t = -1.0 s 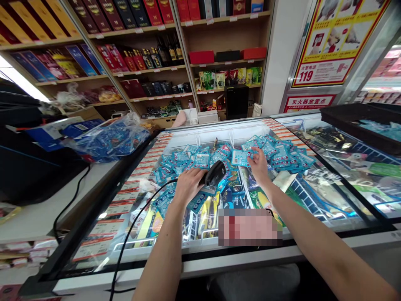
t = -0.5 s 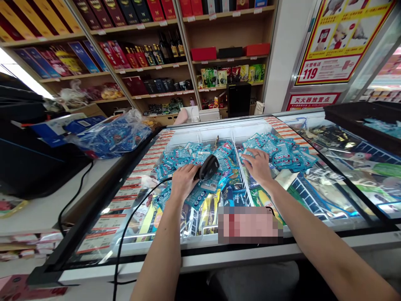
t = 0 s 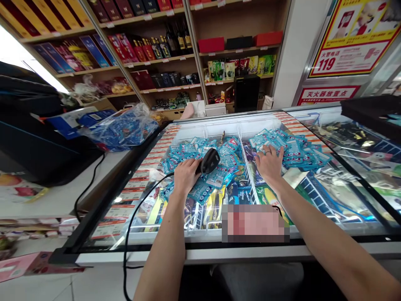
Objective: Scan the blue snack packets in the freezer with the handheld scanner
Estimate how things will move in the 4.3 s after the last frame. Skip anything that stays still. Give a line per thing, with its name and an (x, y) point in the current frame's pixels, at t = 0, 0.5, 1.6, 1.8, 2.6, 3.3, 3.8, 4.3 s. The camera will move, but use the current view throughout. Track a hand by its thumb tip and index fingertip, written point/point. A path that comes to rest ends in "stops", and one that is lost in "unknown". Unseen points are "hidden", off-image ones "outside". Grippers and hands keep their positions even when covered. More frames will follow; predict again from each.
black handheld barcode scanner: (209, 161) (209, 161) (219, 167) (221, 168) (222, 168) (218, 166) (211, 160) (210, 160)
blue snack packet: hidden hidden (242, 151) (242, 151) (241, 151) (258, 150) (257, 148) hidden
left hand: (201, 171)/(202, 161) (200, 172)/(201, 162) (210, 175)/(213, 166) (211, 176)/(214, 166) (212, 175)/(215, 166) (210, 174)/(211, 164) (203, 171)/(204, 161) (203, 170)/(203, 161)
right hand: (257, 157)/(257, 156) (235, 166)/(234, 163) (251, 154)/(249, 144) (251, 154)/(248, 145) (250, 154)/(248, 145) (264, 152)/(267, 144) (255, 157)/(250, 154) (243, 158)/(239, 150)

